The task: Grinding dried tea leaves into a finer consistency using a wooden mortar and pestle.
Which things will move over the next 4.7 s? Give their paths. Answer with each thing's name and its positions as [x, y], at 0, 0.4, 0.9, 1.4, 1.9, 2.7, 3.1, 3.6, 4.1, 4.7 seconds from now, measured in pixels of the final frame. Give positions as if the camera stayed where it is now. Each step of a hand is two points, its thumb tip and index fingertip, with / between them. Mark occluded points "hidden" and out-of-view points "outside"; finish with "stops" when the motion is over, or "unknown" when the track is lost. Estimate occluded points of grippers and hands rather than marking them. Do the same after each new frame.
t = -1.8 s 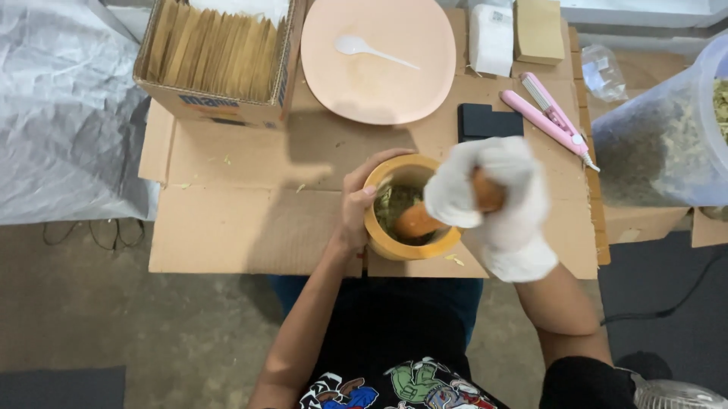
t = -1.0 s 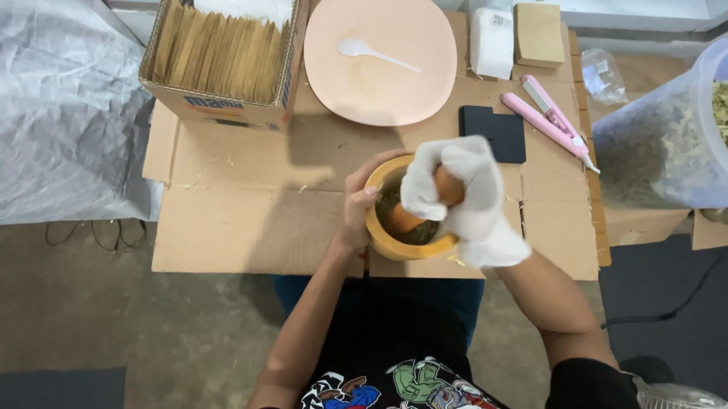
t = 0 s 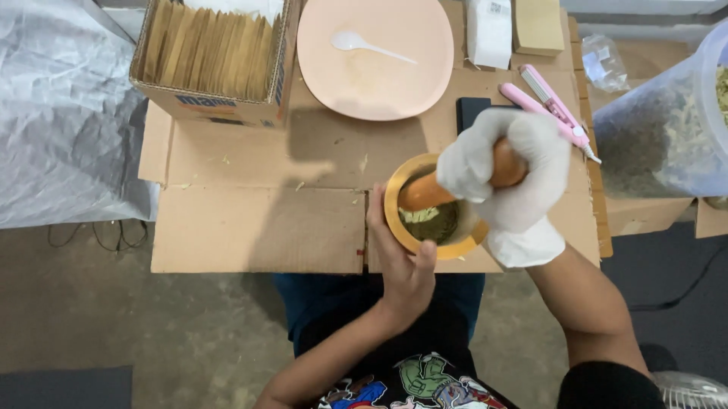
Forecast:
yellow wooden mortar: [436, 208] [441, 216] [448, 209] [432, 214] [431, 205] [421, 204] [408, 211] [413, 205] [411, 201] [415, 198]
brown wooden pestle: [462, 180] [457, 193] [492, 176] [454, 189] [440, 175] [464, 177] [441, 184] [451, 185] [424, 202] [443, 197]
left hand: [429, 241]/[378, 193] [419, 261]/[394, 221] [420, 175]/[434, 127] [403, 242]/[369, 196] [407, 168]/[424, 142] [389, 174]/[414, 138] [378, 207]/[373, 160] [413, 282]/[369, 133] [421, 260]/[389, 144] [426, 250]/[394, 142]
right hand: [514, 116]/[483, 175] [485, 151]/[467, 193] [584, 133]/[513, 166] [495, 130]/[458, 175] [467, 122]/[432, 162] [481, 145]/[452, 178] [460, 148]/[437, 178] [479, 136]/[445, 178] [454, 154]/[425, 199] [460, 155]/[442, 204]

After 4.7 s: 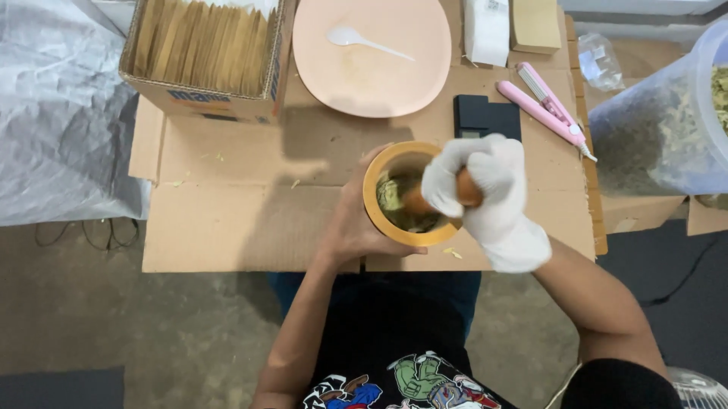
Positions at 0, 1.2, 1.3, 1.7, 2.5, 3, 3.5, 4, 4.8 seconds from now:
yellow wooden mortar: [413, 195] [420, 200] [421, 202] [422, 210] [429, 210] [410, 173] stops
brown wooden pestle: [442, 194] [454, 174] [457, 178] [488, 272] [468, 234] [443, 176] [434, 182] [430, 173] [432, 180]
left hand: [425, 248]/[390, 138] [438, 247]/[384, 154] [440, 247]/[384, 156] [424, 228]/[412, 207] [448, 238]/[394, 163] [391, 156]/[391, 102] [407, 110]/[432, 113] [396, 107]/[424, 110] [383, 119]/[421, 120]
right hand: [461, 151]/[441, 202] [495, 98]/[489, 142] [507, 106]/[499, 149] [490, 345]/[491, 331] [520, 237]/[507, 251] [465, 109]/[467, 146] [430, 137]/[424, 174] [424, 141]/[418, 163] [438, 137]/[431, 170]

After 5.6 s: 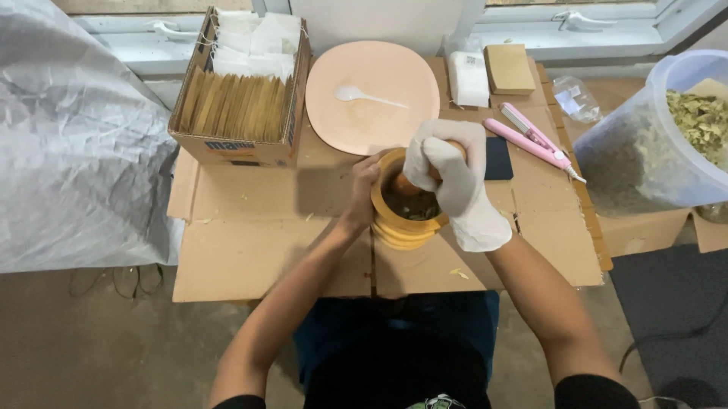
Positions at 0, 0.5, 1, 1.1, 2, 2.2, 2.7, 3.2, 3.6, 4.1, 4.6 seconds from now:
brown wooden pestle: [428, 169] [445, 176] [424, 182] [422, 182] [426, 181] [427, 181] [420, 189] [425, 194] [412, 192] [419, 211] [427, 205]
left hand: [378, 162]/[408, 149] [373, 166]/[397, 145] [331, 162]/[390, 150] [330, 158]/[387, 152] [360, 149]/[416, 146] [355, 153]/[410, 145] [355, 161]/[405, 147] [352, 164]/[402, 151] [352, 162]/[401, 149] [358, 182]/[406, 156] [354, 188]/[402, 155]
right hand: [411, 143]/[416, 177] [438, 152]/[437, 184] [404, 156]/[411, 193] [399, 155]/[407, 194] [421, 159]/[420, 188] [419, 161]/[422, 191] [416, 166]/[418, 192] [406, 179]/[416, 214] [400, 180]/[408, 211] [394, 193]/[400, 224] [478, 176]/[464, 206]

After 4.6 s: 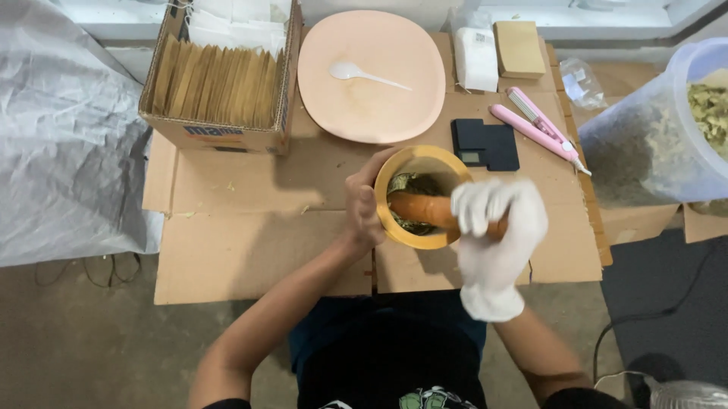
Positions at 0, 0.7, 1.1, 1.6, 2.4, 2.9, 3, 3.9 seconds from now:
yellow wooden mortar: [422, 198] [425, 201] [421, 194] [419, 188] [411, 188] [411, 182] [414, 184] [418, 192]
brown wooden pestle: [447, 214] [455, 216] [462, 211] [432, 223] [413, 191] [431, 191] [427, 205] [388, 162]
left hand: [363, 191]/[413, 151] [368, 197]/[418, 154] [362, 188]/[411, 145] [354, 184]/[406, 144] [369, 165]/[399, 141] [371, 163]/[398, 138] [371, 163]/[397, 136] [374, 156]/[401, 157]
right hand: [509, 185]/[490, 217] [470, 215]/[454, 231] [513, 231]/[491, 235] [430, 272]/[438, 263] [373, 192]/[385, 191] [397, 210]/[410, 200] [390, 228]/[400, 218] [340, 164]/[341, 140]

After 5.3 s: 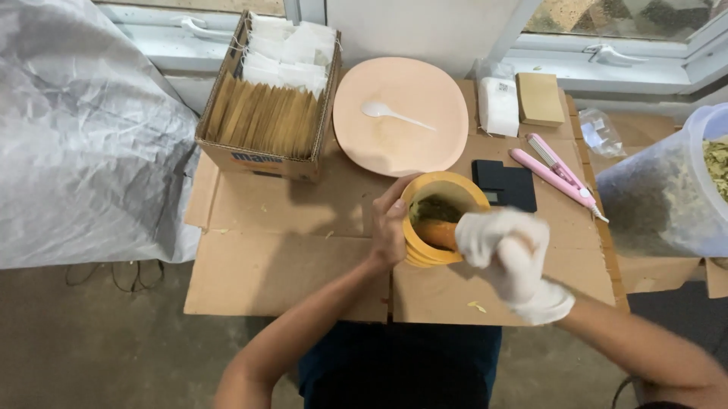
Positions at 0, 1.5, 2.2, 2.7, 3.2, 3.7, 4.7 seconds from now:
brown wooden pestle: [472, 239] [476, 214] [456, 227] [471, 229] [466, 232] [473, 231] [454, 225]
right hand: [520, 230]/[489, 243] [531, 169]/[512, 190] [427, 222]/[439, 245] [448, 220]/[451, 247] [444, 229]/[444, 247] [459, 225]/[461, 249] [455, 189]/[454, 223]

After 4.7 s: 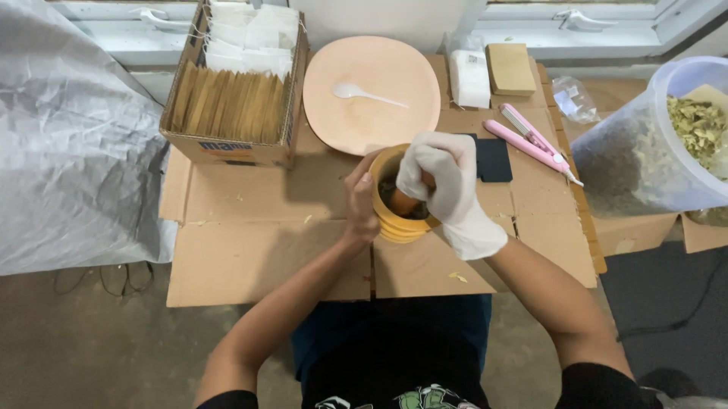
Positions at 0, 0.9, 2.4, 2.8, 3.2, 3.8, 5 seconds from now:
brown wooden pestle: [414, 189] [422, 188] [425, 197] [417, 198] [437, 202] [448, 196] [437, 215]
left hand: [367, 174]/[400, 151] [370, 177]/[400, 152] [368, 177]/[400, 152] [368, 179]/[399, 156] [369, 178]/[398, 154] [368, 179]/[399, 154] [380, 177]/[414, 161]
right hand: [411, 152]/[414, 188] [398, 171]/[411, 205] [421, 170]/[428, 195] [405, 176]/[406, 208] [429, 179]/[420, 203] [462, 165]/[446, 189] [424, 189]/[425, 222]

